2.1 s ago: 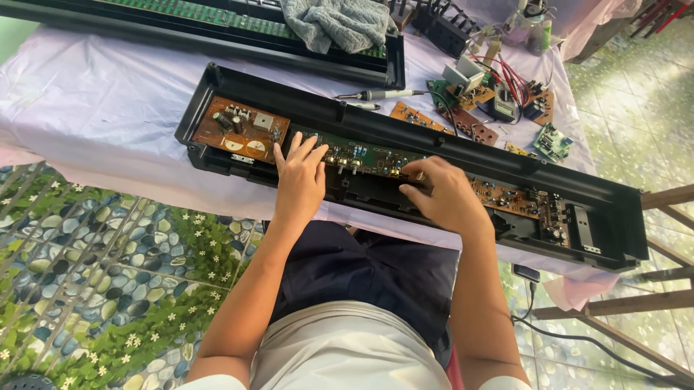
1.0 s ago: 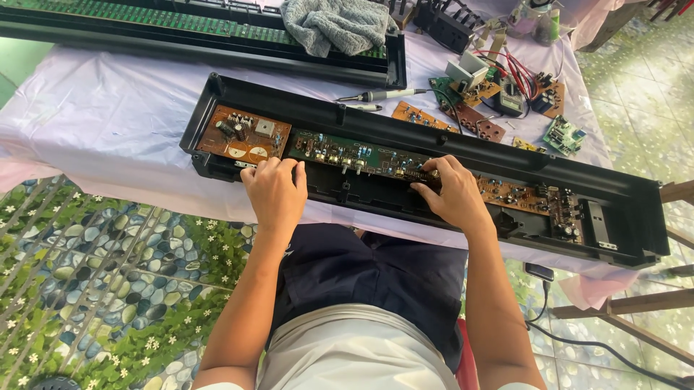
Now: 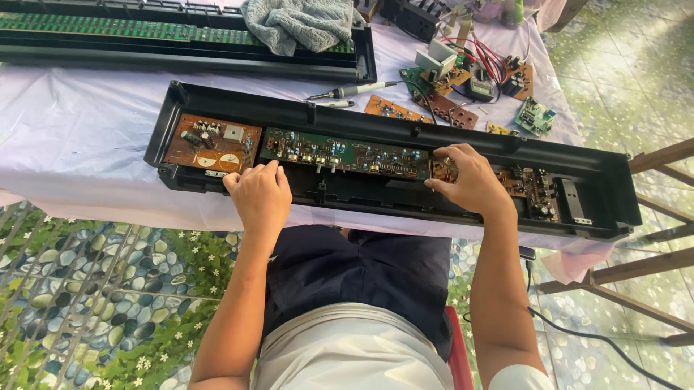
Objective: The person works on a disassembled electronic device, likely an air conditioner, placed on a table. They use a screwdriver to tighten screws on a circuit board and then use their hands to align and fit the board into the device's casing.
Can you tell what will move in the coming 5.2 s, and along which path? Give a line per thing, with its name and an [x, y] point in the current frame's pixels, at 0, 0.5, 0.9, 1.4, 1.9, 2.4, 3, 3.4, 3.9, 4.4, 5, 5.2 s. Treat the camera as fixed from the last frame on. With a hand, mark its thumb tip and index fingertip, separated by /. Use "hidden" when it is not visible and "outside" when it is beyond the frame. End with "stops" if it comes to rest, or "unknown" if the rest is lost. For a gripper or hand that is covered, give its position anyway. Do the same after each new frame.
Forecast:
brass-capped screwdriver: [445, 166] [444, 174] [437, 168] [439, 167] [439, 166] [440, 174] [438, 174] [442, 175] [438, 178] [435, 179] hidden hidden
right hand: [429, 183]/[435, 153] [429, 184]/[429, 167] [420, 182]/[424, 154] [422, 184]/[425, 160] [422, 184]/[425, 159] [420, 188]/[422, 169] [420, 186]/[420, 167] [424, 185]/[423, 169] [421, 186]/[421, 168] [417, 188]/[418, 170] [406, 180]/[409, 160] [407, 180]/[410, 162]

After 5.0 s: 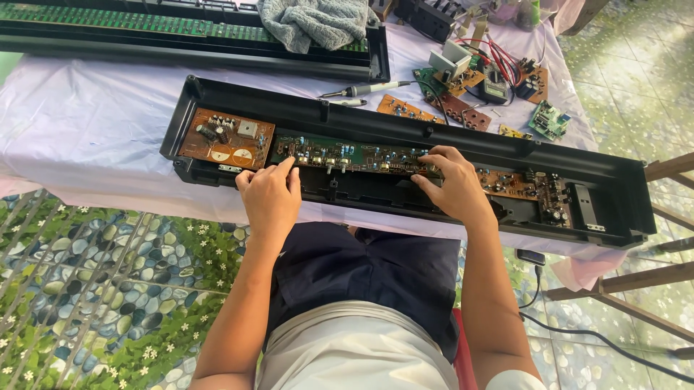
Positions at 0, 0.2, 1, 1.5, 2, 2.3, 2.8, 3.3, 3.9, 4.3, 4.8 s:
brass-capped screwdriver: hidden hidden hidden [405, 159] [354, 157] [352, 154] [349, 155] [350, 156] [445, 130] [553, 144] hidden
left hand: [294, 170]/[293, 161] [296, 171]/[299, 163] [304, 164]/[304, 155] [303, 162]/[307, 153] [300, 159]/[306, 152] [300, 160]/[304, 154] [300, 160]/[305, 154] [296, 161]/[306, 154] [290, 159]/[296, 146] [302, 183]/[311, 168] [289, 165]/[299, 153]
right hand: [418, 179]/[420, 159] [419, 179]/[422, 161] [420, 180]/[422, 162] [387, 167]/[386, 147] [323, 166]/[320, 157] [320, 164]/[320, 159] [320, 165]/[318, 158] [322, 165]/[316, 157] [421, 131]/[415, 121] [528, 141]/[529, 137] [511, 100]/[512, 99]

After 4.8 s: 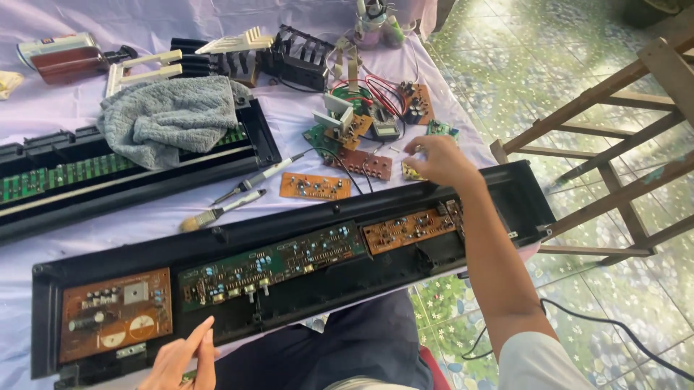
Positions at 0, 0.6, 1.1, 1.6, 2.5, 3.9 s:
brass-capped screwdriver: hidden hidden hidden [344, 240] [370, 247] hidden
rectangular orange circuit board with blue capacitors: [314, 186] [314, 184] [322, 156] [316, 274] [345, 267] [331, 155]
left hand: [206, 334]/[211, 314] [184, 272]/[192, 264] [204, 278]/[208, 271] [199, 285]/[204, 277] [225, 285]/[223, 276] [238, 276]/[237, 268]
right hand: [404, 161]/[405, 155] [323, 198]/[321, 170] [332, 173]/[326, 140] [334, 279]/[318, 251] [354, 279]/[344, 243] [425, 144]/[452, 147]

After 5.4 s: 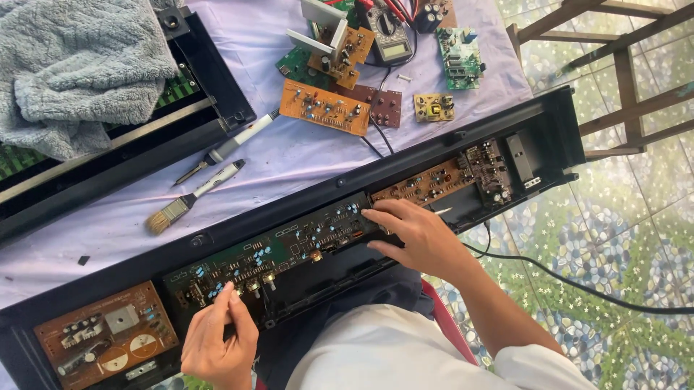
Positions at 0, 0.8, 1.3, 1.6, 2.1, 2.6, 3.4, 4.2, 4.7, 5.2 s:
brass-capped screwdriver: [418, 220] [415, 228] [411, 235] [406, 232] [401, 221] [400, 224] [392, 223] [390, 226] [384, 226] [383, 226]
left hand: [226, 291]/[229, 286] [235, 287]/[236, 284] [234, 286]/[236, 282] [233, 285]/[236, 277] [242, 293]/[244, 285] [231, 300]/[239, 291] [183, 333]/[159, 329] [194, 327]/[178, 324] [199, 324]/[173, 325] [201, 329]/[170, 327]
right hand: [370, 245]/[366, 213] [367, 236]/[363, 219] [368, 241]/[367, 230] [362, 239]/[359, 227] [357, 240]/[353, 210] [358, 238]/[356, 226] [358, 240]/[362, 227] [357, 241]/[359, 209] [354, 242]/[350, 207] [353, 243]/[349, 207]

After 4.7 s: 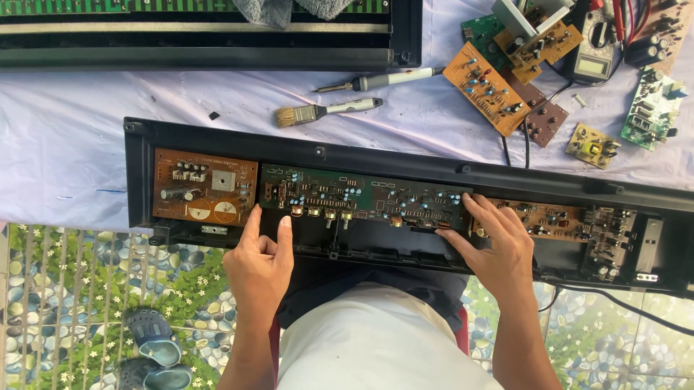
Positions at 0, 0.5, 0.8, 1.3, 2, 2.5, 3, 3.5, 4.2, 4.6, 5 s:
left hand: [283, 221]/[259, 209] [284, 226]/[259, 209] [285, 226]/[259, 210] [286, 226]/[252, 207] [292, 225]/[260, 207] [289, 231]/[265, 212] [296, 236]/[269, 215] [274, 230]/[282, 209] [274, 232]/[282, 209] stops

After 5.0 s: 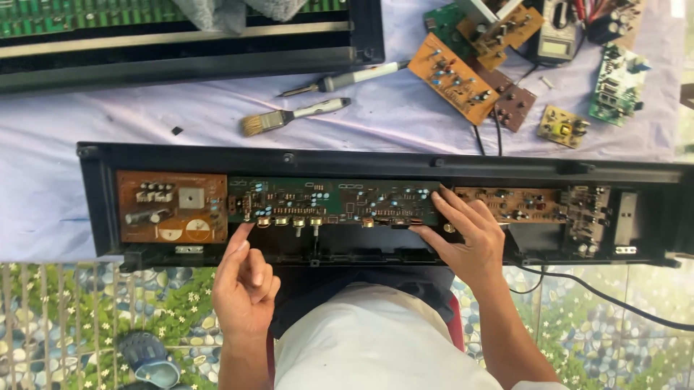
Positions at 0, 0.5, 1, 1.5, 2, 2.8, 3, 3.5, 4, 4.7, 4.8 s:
long green circuit board: [334, 203] [332, 202] [331, 202] [333, 202] [334, 201] [342, 201] [347, 202] [355, 201] [356, 205] stops
brass-capped screwdriver: [460, 226] [468, 226] [492, 231] [473, 235] [473, 234] [474, 236] [482, 236] [486, 233] [487, 233] [485, 241] [486, 240]
left hand: [243, 247]/[254, 223] [245, 249]/[254, 221] [241, 250]/[253, 223] [242, 249]/[254, 222] [239, 252]/[252, 222] [242, 245]/[264, 223] [249, 245]/[272, 226] [257, 249]/[277, 225] [256, 252]/[279, 228] stops
right hand: [415, 224]/[435, 198] [414, 225]/[433, 197] [435, 228]/[465, 202] [425, 226]/[444, 212] [424, 225]/[443, 211] [442, 223]/[449, 205] [449, 224]/[459, 204] [455, 224]/[466, 197] [458, 223]/[470, 193] [459, 231]/[469, 192] [460, 230]/[467, 195]

